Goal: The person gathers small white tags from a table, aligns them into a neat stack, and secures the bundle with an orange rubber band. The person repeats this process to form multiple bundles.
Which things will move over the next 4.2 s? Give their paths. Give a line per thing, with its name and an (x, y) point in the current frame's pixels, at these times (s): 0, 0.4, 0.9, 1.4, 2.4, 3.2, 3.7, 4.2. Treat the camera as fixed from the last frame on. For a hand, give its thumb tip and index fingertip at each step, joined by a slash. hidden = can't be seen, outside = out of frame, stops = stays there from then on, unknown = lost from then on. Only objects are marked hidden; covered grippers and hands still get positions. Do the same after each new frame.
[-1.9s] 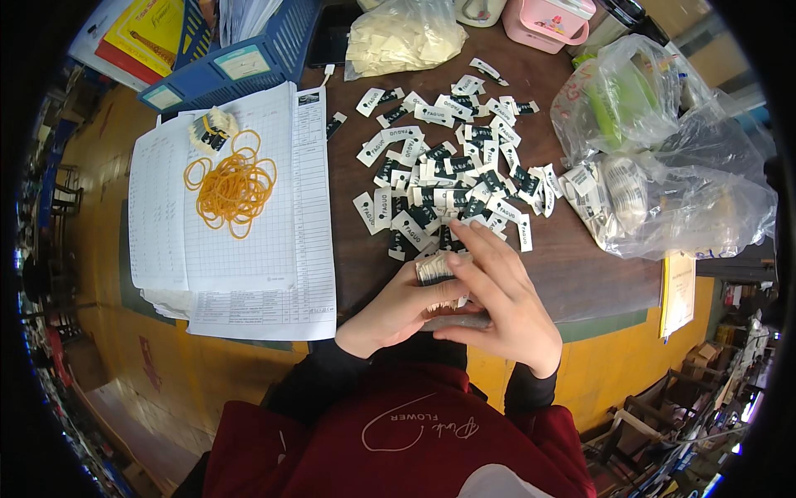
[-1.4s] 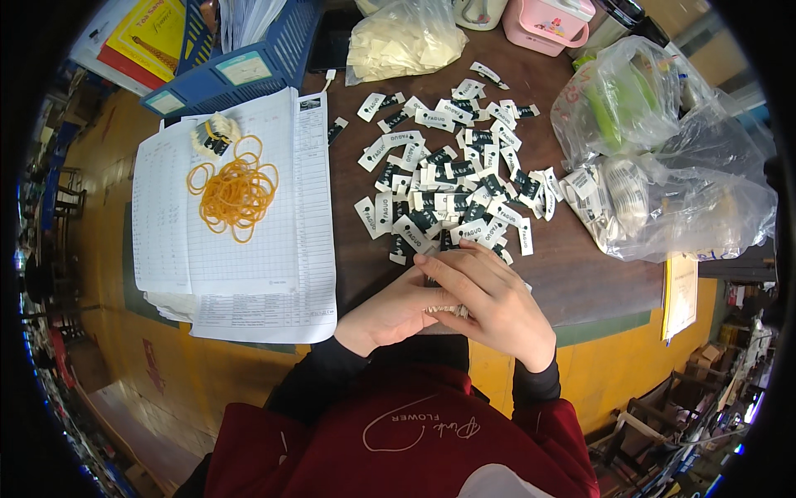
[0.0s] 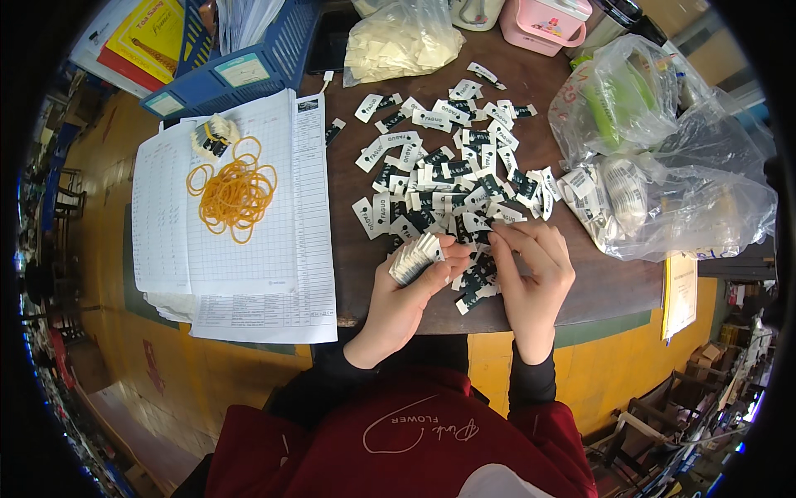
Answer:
stack of white and dark green tags: (415, 258) (416, 258) (415, 261) (420, 262) (429, 267) (432, 276) (418, 264) (418, 266)
white printed tag: (476, 223) (452, 234) (445, 258) hidden hidden hidden hidden hidden
white printed tag: hidden (480, 226) (480, 226) (488, 240) (459, 264) hidden hidden hidden
left hand: (440, 261)/(448, 238) (445, 263)/(448, 238) (443, 263)/(447, 241) (446, 264)/(457, 246) (458, 280)/(461, 248) (460, 292)/(470, 271) (432, 264)/(450, 250) (434, 265)/(451, 246)
right hand: (494, 241)/(496, 231) (472, 264)/(474, 254) (460, 278)/(462, 268) (497, 240)/(503, 233) (465, 276)/(471, 262) (456, 320)/(444, 269) (502, 239)/(495, 214) (516, 230)/(517, 223)

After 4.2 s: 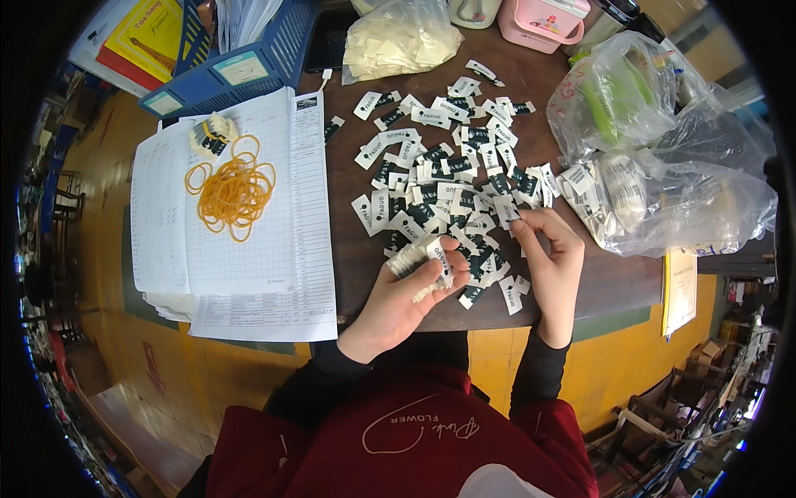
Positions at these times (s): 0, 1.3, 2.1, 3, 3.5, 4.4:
stack of white and dark green tags: (418, 263) (398, 261) (393, 254) (393, 250) (398, 253) (413, 249)
white printed tag: (506, 212) (445, 291) (452, 291) (459, 284) (450, 275) (441, 265)
left hand: (434, 261)/(451, 243) (418, 265)/(435, 237) (405, 248)/(422, 240) (410, 247)/(429, 224) (413, 246)/(432, 225) (430, 253)/(443, 225)
right hand: (516, 226)/(516, 219) (454, 291)/(447, 307) (465, 297)/(458, 308) (459, 284)/(461, 296) (452, 284)/(457, 290) (455, 285)/(457, 277)

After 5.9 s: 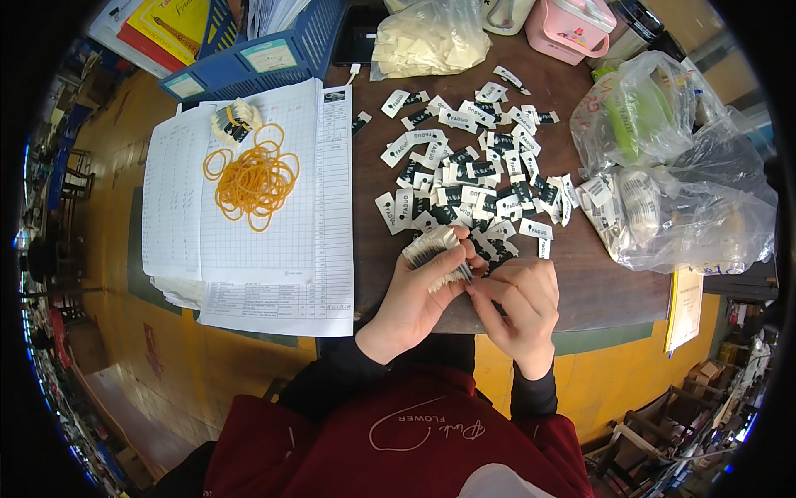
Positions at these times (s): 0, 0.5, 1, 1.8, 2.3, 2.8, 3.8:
stack of white and dark green tags: (432, 250) (430, 246) (433, 250) (449, 259) (434, 253) (419, 249) (426, 251)
left hand: (456, 249)/(464, 231) (451, 243)/(462, 227) (455, 250)/(467, 227) (474, 273)/(483, 248) (454, 261)/(469, 240) (428, 244)/(441, 234) (441, 250)/(459, 237)
right hand: (476, 289)/(481, 286) (513, 280)/(523, 285) (475, 289)/(481, 278) (465, 306)/(458, 237) (488, 287)/(498, 225) (504, 270)/(525, 253) (533, 235)/(533, 215)

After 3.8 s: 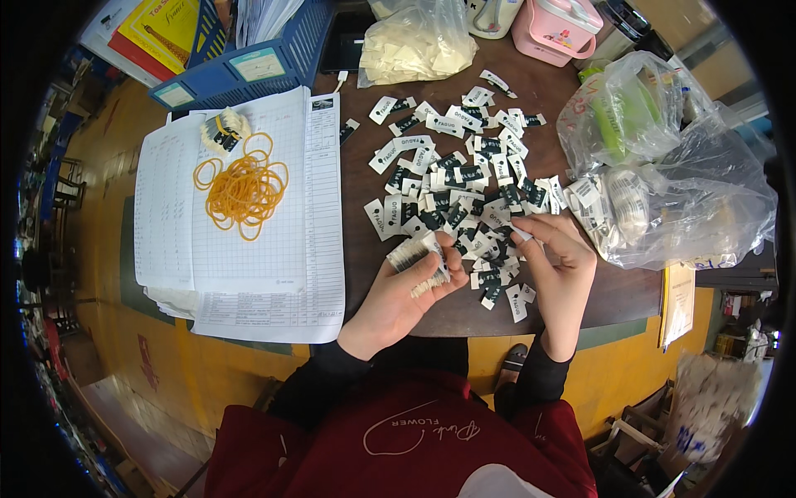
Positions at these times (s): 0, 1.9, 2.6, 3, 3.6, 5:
white printed tag: (521, 232) (486, 273) (460, 258) (443, 253) hidden hidden
left hand: (430, 255)/(448, 241) (447, 270)/(456, 240) (439, 260)/(451, 238) (434, 256)/(446, 231) (446, 260)/(450, 229) (452, 276)/(461, 242)
right hand: (522, 237)/(521, 218) (484, 267)/(500, 232) (486, 267)/(490, 241) (470, 280)/(464, 262) (461, 258)/(458, 238) (466, 286)/(468, 270)

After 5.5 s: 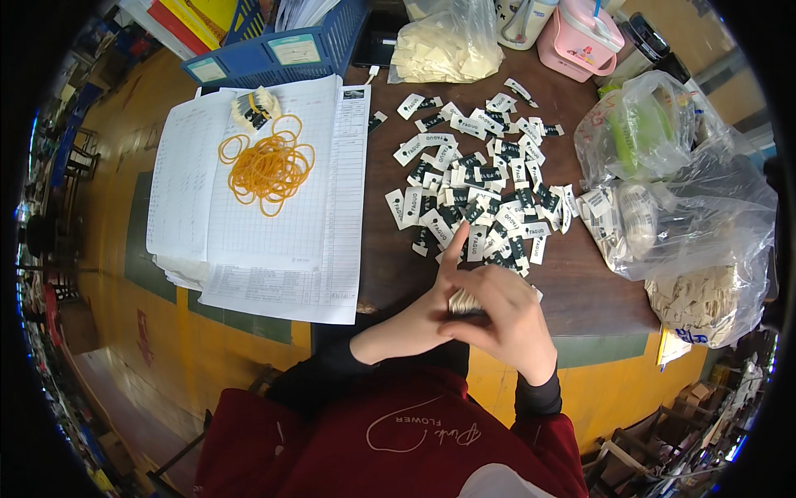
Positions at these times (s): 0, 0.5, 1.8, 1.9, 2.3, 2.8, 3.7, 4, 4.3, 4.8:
stack of white and dark green tags: (465, 300) (448, 360) (437, 140) (441, 146) (451, 154) (450, 159) (448, 159) (450, 161) stops
left hand: (485, 319)/(482, 235) (477, 388)/(478, 269) (448, 159)/(460, 145) (451, 162)/(465, 149) (463, 171)/(477, 162) (467, 173)/(476, 167) (466, 176)/(471, 165) stops
right hand: (445, 327)/(460, 282) (446, 365)/(448, 346) (503, 161)/(514, 149) (485, 171)/(498, 155) (484, 172)/(505, 147) (482, 175)/(482, 156) (482, 171)/(477, 156) (484, 171)/(477, 162) (491, 164)/(481, 153) (483, 170)/(477, 157)

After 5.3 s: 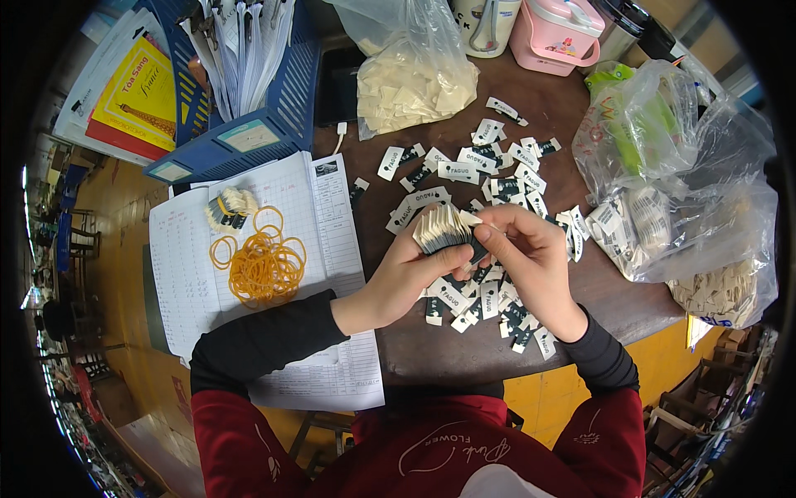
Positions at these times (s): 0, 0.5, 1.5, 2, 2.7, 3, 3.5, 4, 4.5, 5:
left hand: (467, 249)/(469, 233) (468, 251)/(468, 233) (474, 256)/(471, 243) (474, 256)/(476, 244) (476, 258)/(479, 246) (475, 258)/(477, 244) (476, 261)/(479, 244) (476, 266)/(478, 247) stops
right hand: (480, 233)/(470, 220) (478, 237)/(471, 221) (477, 238)/(473, 225) (481, 234)/(472, 222) (482, 232)/(477, 227) (478, 241)/(475, 228) (476, 241)/(474, 226) (480, 240)/(477, 224) (477, 241)/(476, 226) (473, 248)/(472, 226)

